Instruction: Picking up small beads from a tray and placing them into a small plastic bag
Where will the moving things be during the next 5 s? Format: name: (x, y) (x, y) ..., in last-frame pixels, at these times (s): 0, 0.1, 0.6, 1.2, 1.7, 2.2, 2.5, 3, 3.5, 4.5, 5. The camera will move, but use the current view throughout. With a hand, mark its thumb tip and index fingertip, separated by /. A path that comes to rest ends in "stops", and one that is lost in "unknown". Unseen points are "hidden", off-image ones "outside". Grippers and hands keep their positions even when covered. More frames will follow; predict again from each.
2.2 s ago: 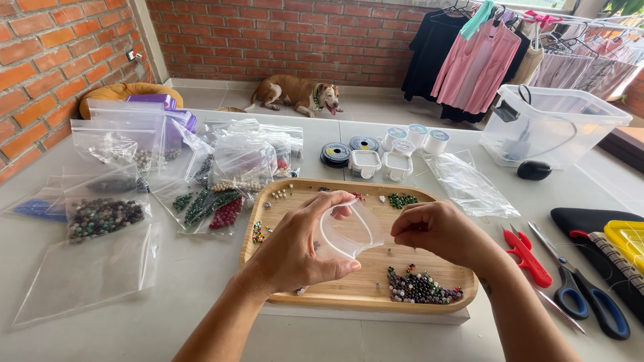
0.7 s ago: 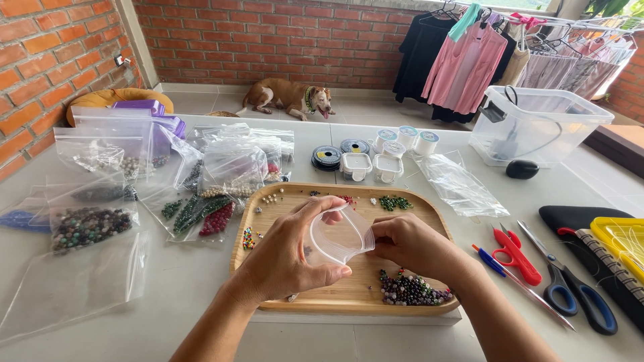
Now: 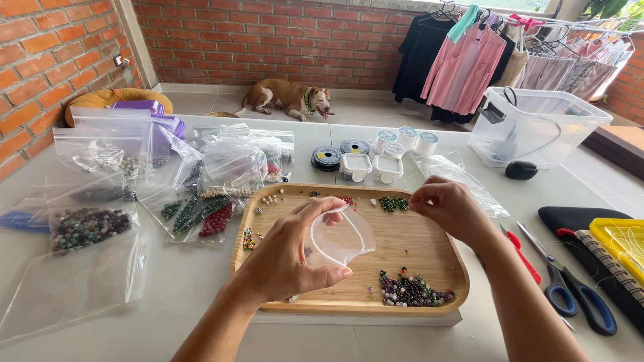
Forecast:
small clear zip bag: (339, 239) (338, 240) (300, 223) (290, 215) (308, 225) (310, 225) (246, 200) (241, 203) (271, 213) (290, 220) (290, 218)
left hand: (348, 276)/(346, 205) (348, 278)/(344, 204) (315, 244)/(310, 179) (305, 235)/(297, 173) (324, 252)/(317, 185) (325, 251)/(318, 185) (263, 215)/(248, 150) (262, 214)/(241, 152) (288, 229)/(274, 163) (306, 241)/(298, 177) (305, 240)/(295, 175)
right hand: (411, 207)/(411, 210) (414, 231)/(417, 238) (413, 254)/(414, 258) (358, 203)/(358, 210) (412, 263)/(417, 264) (403, 267)/(408, 264) (359, 259)/(364, 251) (318, 229)/(326, 223) (346, 228)/(347, 230) (405, 273)/(406, 275) (408, 257)/(411, 263)

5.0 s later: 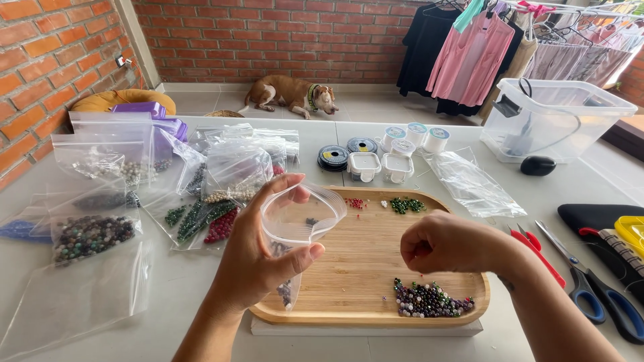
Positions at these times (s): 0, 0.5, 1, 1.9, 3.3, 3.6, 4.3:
small clear zip bag: (299, 227) (294, 225) (292, 225) (291, 224) (272, 220) (231, 206) (208, 201)
left hand: (316, 251)/(303, 182) (310, 247)/(299, 178) (310, 247)/(295, 177) (307, 244)/(293, 177) (290, 238)/(277, 171) (247, 219)/(212, 145) (224, 207)/(180, 142)
right hand: (422, 262)/(426, 269) (366, 203)/(368, 207) (358, 215)/(361, 216) (353, 201)/(338, 205) (426, 261)/(422, 265) (452, 315)/(431, 243) (359, 328)/(340, 228)

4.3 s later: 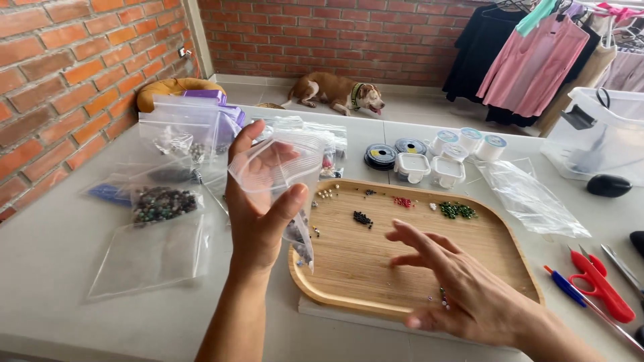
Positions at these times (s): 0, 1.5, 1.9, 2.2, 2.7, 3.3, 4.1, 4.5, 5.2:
small clear zip bag: (282, 183) (338, 207) (331, 203) (331, 205) (338, 207) (357, 220) (357, 221) (358, 222) (363, 225)
left hand: (299, 189)/(261, 127) (360, 221)/(333, 151) (352, 218)/(325, 148) (354, 220)/(327, 150) (358, 222)/(332, 154) (375, 235)/(353, 165) (375, 238)/(354, 165) (375, 240)/(355, 167) (381, 246)/(364, 171)
right hand: (408, 322)/(393, 224) (456, 290)/(466, 293) (458, 287)/(466, 291) (454, 291)/(462, 294) (479, 216)/(479, 219) (445, 282)/(447, 287) (467, 254)/(464, 258) (485, 222)/(482, 226) (441, 286)/(436, 291)

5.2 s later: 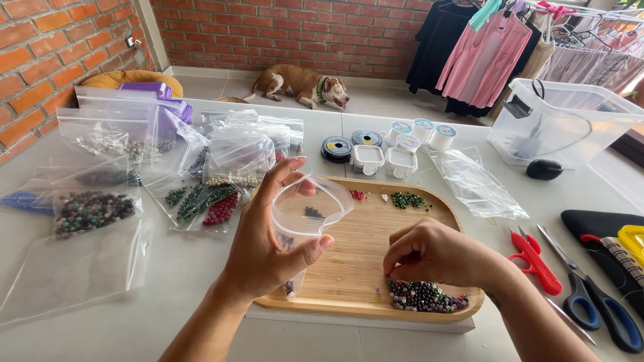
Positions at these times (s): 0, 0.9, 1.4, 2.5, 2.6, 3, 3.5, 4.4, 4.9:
small clear zip bag: (305, 219) (315, 203) (203, 168) (203, 166) (244, 179) (316, 204) (333, 212) (337, 217) (338, 216)
left hand: (324, 239)/(304, 163) (326, 228)/(305, 137) (210, 168)/(170, 96) (223, 167)/(165, 102) (273, 186)/(219, 110) (334, 220)/(303, 141) (348, 236)/(322, 154) (347, 242)/(328, 157) (348, 242)/(328, 158)
right hand: (393, 274)/(388, 279) (392, 244)/(398, 245) (385, 278)/(392, 283) (290, 263)/(297, 258) (345, 261)/(351, 261) (380, 292)/(384, 298) (378, 302)/(376, 308) (380, 307)/(381, 310) (370, 301)/(371, 308)

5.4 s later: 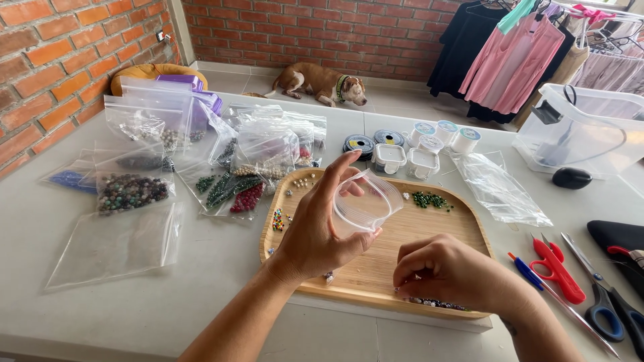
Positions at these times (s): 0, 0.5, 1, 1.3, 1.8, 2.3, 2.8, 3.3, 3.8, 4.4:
small clear zip bag: (362, 207) (376, 218) (386, 227) (384, 228) (385, 228) (382, 224) (364, 212) (368, 212) (385, 229) (383, 225)
left hand: (374, 232)/(358, 153) (377, 248)/(373, 165) (383, 260)/(386, 176) (382, 260)/(386, 177) (381, 261)/(389, 176) (380, 257)/(385, 174) (375, 238)/(361, 153) (376, 241)/(364, 155) (399, 274)/(386, 174) (399, 265)/(387, 170)
right hand: (394, 293)/(400, 294) (424, 227)/(430, 228) (409, 293)/(419, 298) (407, 297)/(416, 304) (410, 297)/(419, 301) (399, 221)/(402, 220) (373, 292)/(375, 299) (389, 283)/(399, 289) (433, 218)/(431, 218) (405, 277)/(415, 284)

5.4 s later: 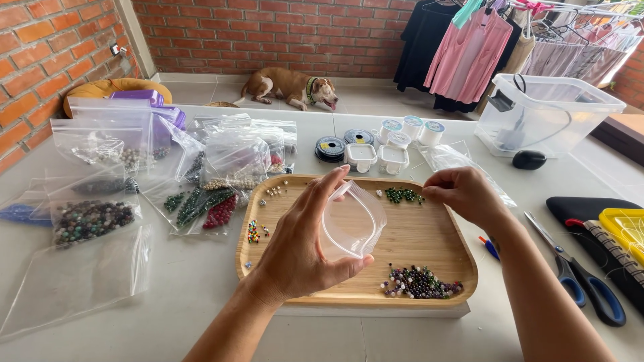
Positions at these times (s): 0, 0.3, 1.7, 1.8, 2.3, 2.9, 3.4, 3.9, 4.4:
small clear zip bag: (351, 222) (354, 224) (323, 212) (325, 212) (333, 211) (356, 226) (358, 227) stops
left hand: (368, 260)/(345, 169) (367, 262)/(347, 171) (344, 237)/(314, 150) (345, 236)/(313, 150) (346, 242)/(320, 155) (364, 256)/(353, 176) (361, 258)/(354, 179) (366, 263)/(361, 183) (362, 263)/(361, 182)
right hand: (426, 193)/(425, 197) (393, 259)/(395, 260) (388, 268)/(391, 271) (386, 284)/(387, 286) (387, 262)/(390, 271) (405, 267)/(405, 265) (390, 280)/(397, 284) (397, 231)/(403, 234) (384, 293)/(388, 300)

